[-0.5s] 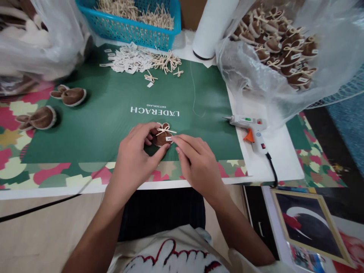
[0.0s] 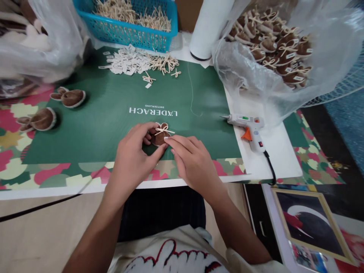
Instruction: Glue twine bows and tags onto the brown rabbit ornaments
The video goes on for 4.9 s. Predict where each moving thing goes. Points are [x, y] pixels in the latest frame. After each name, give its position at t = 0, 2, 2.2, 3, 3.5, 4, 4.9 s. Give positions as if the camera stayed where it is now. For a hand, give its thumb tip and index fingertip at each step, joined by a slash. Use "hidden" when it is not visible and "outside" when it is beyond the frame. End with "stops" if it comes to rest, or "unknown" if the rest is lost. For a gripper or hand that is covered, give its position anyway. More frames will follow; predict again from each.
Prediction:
brown rabbit ornament: [40, 120] hidden [85, 130] [158, 143] stops
white hot glue gun: [249, 127] [250, 118] [253, 121] [198, 138] [196, 138] [199, 140] [202, 152]
right hand: [176, 151]/[164, 140] [246, 128]/[249, 133] [245, 137]/[248, 137] [200, 157]/[196, 156] [198, 156]/[198, 155] [200, 158]/[199, 158] [202, 168]/[201, 169]

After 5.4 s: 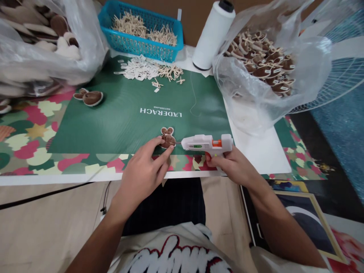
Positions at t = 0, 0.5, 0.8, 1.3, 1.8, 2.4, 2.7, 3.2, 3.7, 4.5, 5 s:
brown rabbit ornament: [167, 139] [167, 139] [166, 138] [161, 135] [162, 134] [165, 135] [164, 135] [165, 134] [165, 135] [163, 134] [160, 133]
white hot glue gun: [209, 145] [210, 146] [226, 133] [238, 125] stops
twine bow: [180, 80] [180, 80] [180, 80] [179, 79] [174, 101] [162, 125] [162, 129] [163, 129] [164, 131] [162, 129] [158, 128]
left hand: [164, 159]/[172, 148] [164, 159]/[172, 148] [162, 158]/[170, 146] [159, 156]/[166, 142] [160, 156]/[164, 138] [158, 126]/[157, 123] [159, 139]/[154, 125] [163, 140]/[163, 132] [163, 140]/[163, 133] [161, 140]/[159, 138] [158, 141]/[156, 139]
right hand: [209, 160]/[210, 162] [209, 162]/[209, 164] [222, 149]/[219, 148] [181, 83]/[179, 83] [175, 99]/[172, 105] [163, 124]/[164, 129] [163, 124]/[165, 130] [166, 125]/[166, 128] [169, 129]/[163, 134] [166, 103]/[161, 100] [152, 90]/[154, 94]

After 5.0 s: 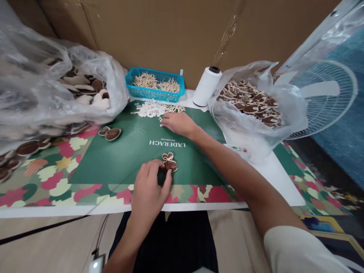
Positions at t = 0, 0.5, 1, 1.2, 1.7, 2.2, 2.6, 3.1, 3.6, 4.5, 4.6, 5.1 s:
brown rabbit ornament: [169, 163] [171, 163] [171, 163] [171, 163] [171, 163] [171, 163] [172, 164] [172, 163] [172, 162] [171, 162] [172, 163] [177, 169]
twine bow: [168, 159] [170, 158] [170, 158] [170, 158] [170, 158] [170, 158] [172, 158] [172, 158] [172, 157] [170, 157] [172, 158] [177, 167]
small white tag: [162, 125] [170, 158] [176, 172] [174, 173] [171, 176] [173, 187] [183, 163] [178, 165] [177, 165] [177, 165] [177, 166] [181, 176]
left hand: [168, 170]/[165, 169] [166, 169]/[167, 166] [173, 175]/[176, 175] [172, 171]/[169, 159] [166, 181]/[169, 174] [169, 190]/[172, 191] [174, 175]/[167, 158] [175, 170]/[172, 157] [175, 169]/[173, 156] [174, 170]/[169, 155] [174, 170]/[169, 155] [178, 171]/[173, 158]
right hand: [162, 125]/[164, 126] [175, 161]/[171, 162] [179, 171]/[179, 174] [184, 161]/[184, 167] [173, 180]/[174, 180] [175, 189]/[175, 192] [188, 161]/[188, 167] [181, 161]/[182, 165] [182, 172]/[173, 167] [187, 166]/[182, 157] [182, 166]/[181, 158] [179, 176]/[181, 176]

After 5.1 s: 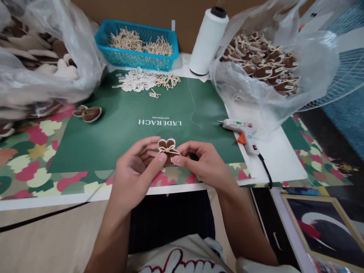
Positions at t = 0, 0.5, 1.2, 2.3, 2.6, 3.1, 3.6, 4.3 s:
brown rabbit ornament: [89, 114] [89, 114] [89, 114] [89, 114] [93, 116] [167, 149] stops
white hot glue gun: [243, 132] [243, 132] [243, 132] [243, 132] [238, 132] [203, 146] stops
left hand: [168, 155]/[163, 140] [172, 154]/[169, 147] [166, 157]/[160, 142] [68, 136]/[67, 137] [97, 123]/[100, 117] [171, 172]/[173, 159] stops
right hand: [171, 160]/[174, 159] [170, 162]/[172, 161] [171, 157]/[168, 154] [242, 125]/[249, 134] [238, 142]/[241, 138] [202, 170]/[196, 159] [207, 166]/[203, 164] [208, 166]/[205, 164]

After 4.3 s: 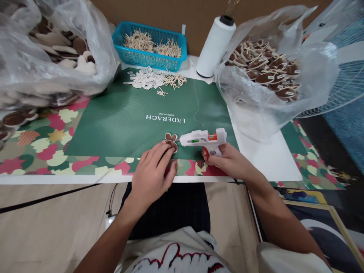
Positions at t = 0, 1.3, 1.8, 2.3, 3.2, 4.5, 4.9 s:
brown rabbit ornament: [171, 143] [171, 143] [171, 143] [171, 143] [171, 143] [165, 141] [164, 140]
white hot glue gun: [206, 140] [210, 150] [213, 151] [215, 144] [208, 140] [220, 112] [220, 112]
twine bow: [162, 93] [162, 93] [162, 93] [162, 93] [162, 93] [159, 91] [170, 121]
left hand: [173, 161]/[177, 150] [172, 163]/[173, 154] [172, 163]/[174, 154] [172, 163]/[174, 153] [171, 163]/[174, 153] [166, 162]/[169, 150] [165, 161]/[168, 146]
right hand: [207, 160]/[205, 158] [210, 168]/[210, 168] [210, 169]/[211, 169] [215, 167]/[207, 159] [208, 162]/[205, 157] [160, 93]/[158, 96] [169, 123]/[172, 123]

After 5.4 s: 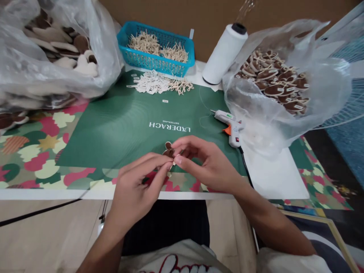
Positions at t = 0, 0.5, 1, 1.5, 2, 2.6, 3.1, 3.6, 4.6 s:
brown rabbit ornament: [169, 149] [174, 154] stops
twine bow: [173, 161] [172, 148] stops
small white tag: [165, 101] [165, 101] [165, 101] [165, 101] [165, 101] [165, 101] [164, 100] [171, 120] [187, 180]
left hand: [170, 166]/[177, 167] [168, 158]/[168, 147] [171, 158]/[174, 150] [170, 150]/[173, 151] [170, 149]/[174, 148] [169, 150]/[171, 150] [161, 146]/[160, 142] [162, 148]/[163, 143] [185, 182]/[187, 180]
right hand: [174, 162]/[173, 155] [176, 145]/[174, 152] [175, 146]/[175, 148] [176, 147]/[175, 150] [176, 148]/[176, 150] [178, 147]/[177, 149] [165, 103]/[165, 100] [178, 120]/[173, 121] [187, 178]/[186, 176]

